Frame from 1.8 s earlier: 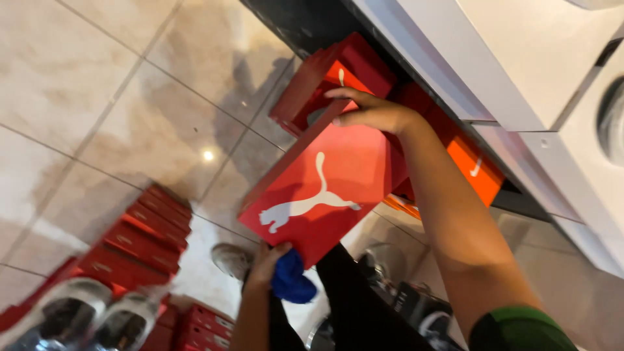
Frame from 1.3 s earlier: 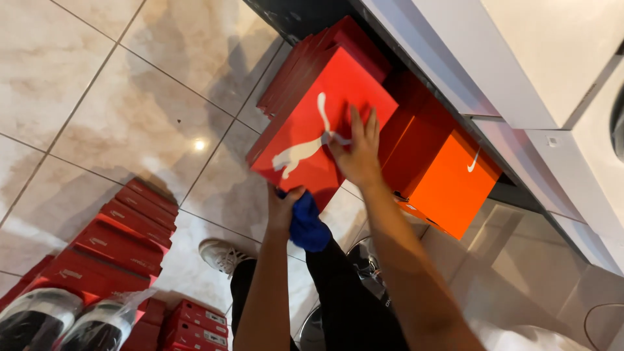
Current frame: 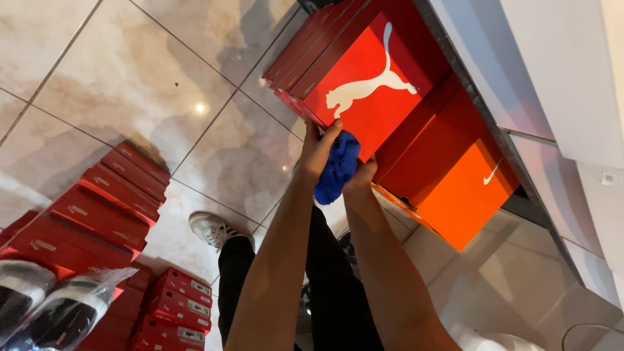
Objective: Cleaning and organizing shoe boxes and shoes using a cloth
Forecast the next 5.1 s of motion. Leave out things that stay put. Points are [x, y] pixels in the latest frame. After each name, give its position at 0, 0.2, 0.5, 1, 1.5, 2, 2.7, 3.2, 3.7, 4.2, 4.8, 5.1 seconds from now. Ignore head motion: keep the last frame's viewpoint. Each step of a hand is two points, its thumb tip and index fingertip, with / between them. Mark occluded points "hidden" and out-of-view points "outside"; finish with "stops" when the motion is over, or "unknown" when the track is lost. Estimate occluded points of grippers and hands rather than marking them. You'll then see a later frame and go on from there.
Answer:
blue cloth: [337, 168] [331, 172] [305, 193] [221, 306] outside outside outside outside outside hidden hidden hidden
left hand: [350, 111]/[314, 100] [345, 114]/[314, 104] [275, 147]/[278, 142] [145, 321]/[163, 286] outside outside outside outside outside outside outside outside
right hand: [372, 144]/[363, 134] [374, 146]/[361, 136] [340, 173]/[321, 164] [215, 298]/[215, 263] outside outside outside outside outside unknown

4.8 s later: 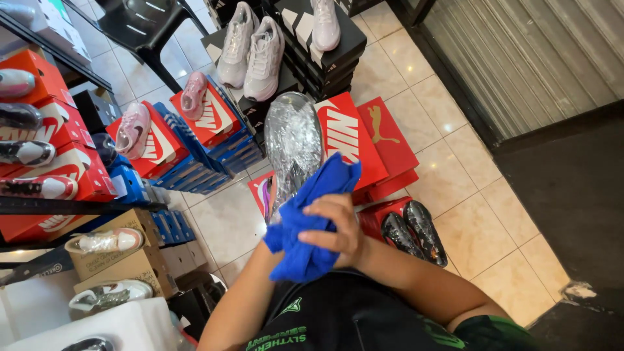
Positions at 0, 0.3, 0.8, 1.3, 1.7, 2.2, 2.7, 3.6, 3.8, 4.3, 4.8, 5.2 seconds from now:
blue cloth: [310, 219] [336, 205] [329, 203] [348, 195] [357, 195] [351, 187] [297, 177] [326, 123] [335, 113] [316, 110] [358, 99] [385, 169]
black and white Nike sneaker: [293, 151] [279, 165] [293, 160] [332, 158] [328, 190] [305, 181] [274, 165] [320, 176] [322, 175] [332, 161] [330, 155] [329, 155]
left hand: [277, 183]/[284, 172] [277, 181]/[290, 174] [271, 176]/[295, 171] [340, 193]/[313, 155] [305, 182]/[323, 183] [293, 177]/[290, 165] [275, 181]/[264, 172] [303, 180]/[304, 178] [306, 177]/[307, 176] [319, 163]/[315, 159] stops
right hand: [311, 255]/[298, 235] [351, 229]/[345, 195] [356, 212]/[331, 196] [347, 181]/[342, 175] [347, 187]/[339, 178] [341, 194]/[359, 165] [294, 222]/[274, 193] [322, 156]/[309, 132] [324, 134]/[324, 112] [310, 109]/[314, 111] [355, 91]/[358, 96] [383, 166]/[380, 158]

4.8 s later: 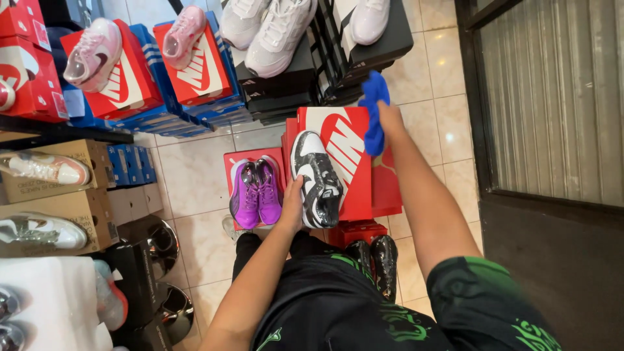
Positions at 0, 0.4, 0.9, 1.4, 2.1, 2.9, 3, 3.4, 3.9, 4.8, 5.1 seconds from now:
blue cloth: [374, 112] [371, 204] [322, 228] [338, 263] [315, 225] [289, 172] [287, 165] [285, 159] [278, 206] [242, 294] outside
black and white Nike sneaker: [316, 180] [316, 182] [316, 187] [319, 187] [333, 172] [333, 172] [333, 172] [335, 168] [341, 177] outside outside
red and white Nike shoe box: [336, 163] [336, 163] [336, 163] [336, 163] [336, 163] [333, 160] [330, 161] [330, 160] [331, 168] [317, 329] outside
left hand: [304, 177]/[301, 166] [300, 176]/[298, 166] [302, 178]/[299, 164] [314, 168]/[303, 162] [314, 170]/[309, 164] [288, 172]/[290, 157] [287, 162]/[288, 148] [290, 170]/[289, 154] [299, 181]/[293, 192] [285, 296]/[298, 266] outside/[320, 333]
right hand: [374, 104]/[375, 108] [370, 202]/[371, 189] [327, 214]/[326, 213] [355, 268]/[341, 254] [323, 233]/[315, 212] [355, 161]/[365, 144] [354, 162]/[364, 145] [353, 160]/[363, 143] [353, 173]/[356, 164] [332, 349]/[344, 328] outside

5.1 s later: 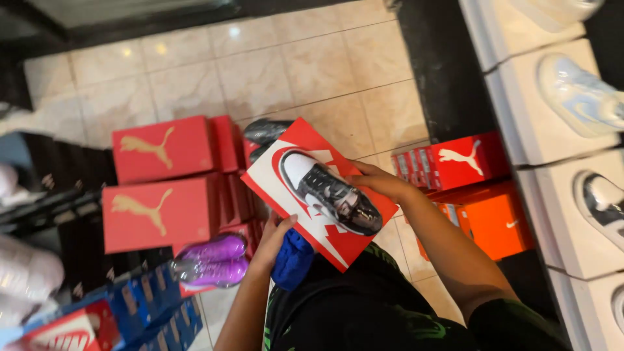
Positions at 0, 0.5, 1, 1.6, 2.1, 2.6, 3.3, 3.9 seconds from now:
blue cloth: [292, 259] [340, 224] [346, 200] [323, 174] [343, 189] [349, 197] [402, 196] [428, 185]
black and white Nike sneaker: [330, 192] [406, 164] [429, 153] [447, 189] [453, 195] [441, 171] [474, 156] [487, 156]
red and white Nike shoe box: [320, 193] [385, 169] [405, 154] [433, 186] [431, 195] [427, 173] [464, 160] [477, 158]
left hand: [300, 218]/[290, 206] [351, 188]/[340, 181] [371, 171]/[361, 159] [340, 161]/[350, 166] [381, 153]/[369, 161] [365, 174]/[358, 164] [415, 173]/[403, 163] [450, 167]/[429, 157]
right hand: [345, 184]/[338, 164] [485, 174]/[475, 164] [417, 206]/[429, 204] [452, 241]/[466, 233] [465, 228]/[466, 210] [461, 192]/[465, 177] [439, 188]/[461, 192] [441, 182]/[465, 182]

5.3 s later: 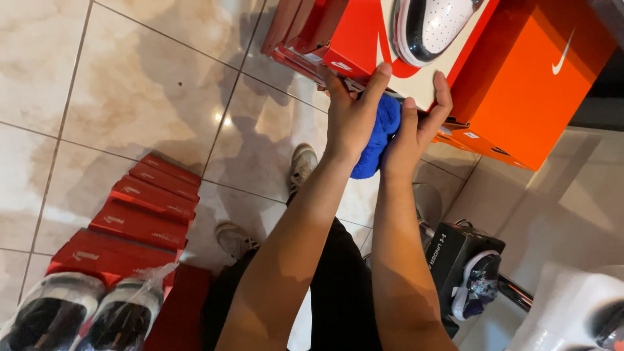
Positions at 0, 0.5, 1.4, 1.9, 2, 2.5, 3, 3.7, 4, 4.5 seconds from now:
blue cloth: [376, 137] [350, 164] outside outside outside outside outside outside outside outside
black and white Nike sneaker: [437, 24] [423, 12] stops
plastic-wrapped black shoe: [122, 317] [122, 317] [122, 317] [122, 317] [122, 317] [122, 317] outside outside outside outside
plastic-wrapped black shoe: [51, 314] [51, 314] [51, 314] [51, 314] [51, 314] [51, 314] [25, 333] outside outside outside
left hand: [382, 72]/[342, 57] [363, 94]/[313, 83] outside outside outside outside outside outside outside outside
right hand: [407, 104]/[436, 76] [392, 126]/[445, 105] outside outside outside outside outside outside outside outside

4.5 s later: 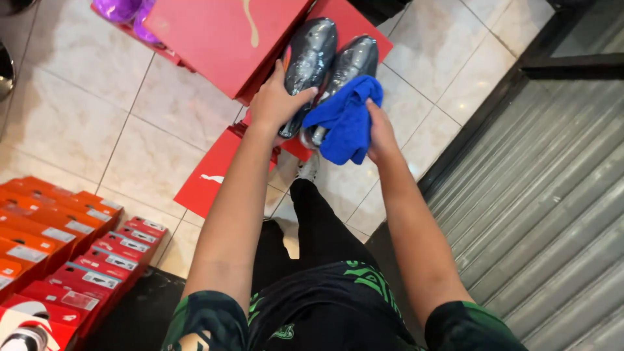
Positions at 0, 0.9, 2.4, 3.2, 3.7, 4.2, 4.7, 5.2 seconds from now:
blue cloth: [346, 119] [228, 176] [237, 159] [298, 158] [219, 157] [256, 180] [253, 254] [201, 237]
plastic-wrapped black shoe: [348, 76] [339, 94] stops
red Puma shoe box with white logo: [219, 175] [219, 175] [219, 175] [235, 193] [207, 186] [210, 179] stops
left hand: [316, 94]/[280, 64] [197, 201]/[191, 201] [198, 192]/[191, 195] [223, 235]/[203, 234] [189, 203]/[175, 207] [191, 203]/[181, 206] [189, 229]/[186, 228] [178, 237]/[187, 239]
right hand: [368, 100]/[361, 98] [226, 187]/[207, 168] [249, 172]/[232, 146] [274, 164]/[273, 150] [223, 152]/[222, 133] [256, 169]/[260, 170] [245, 250]/[246, 245] [198, 189]/[187, 164]

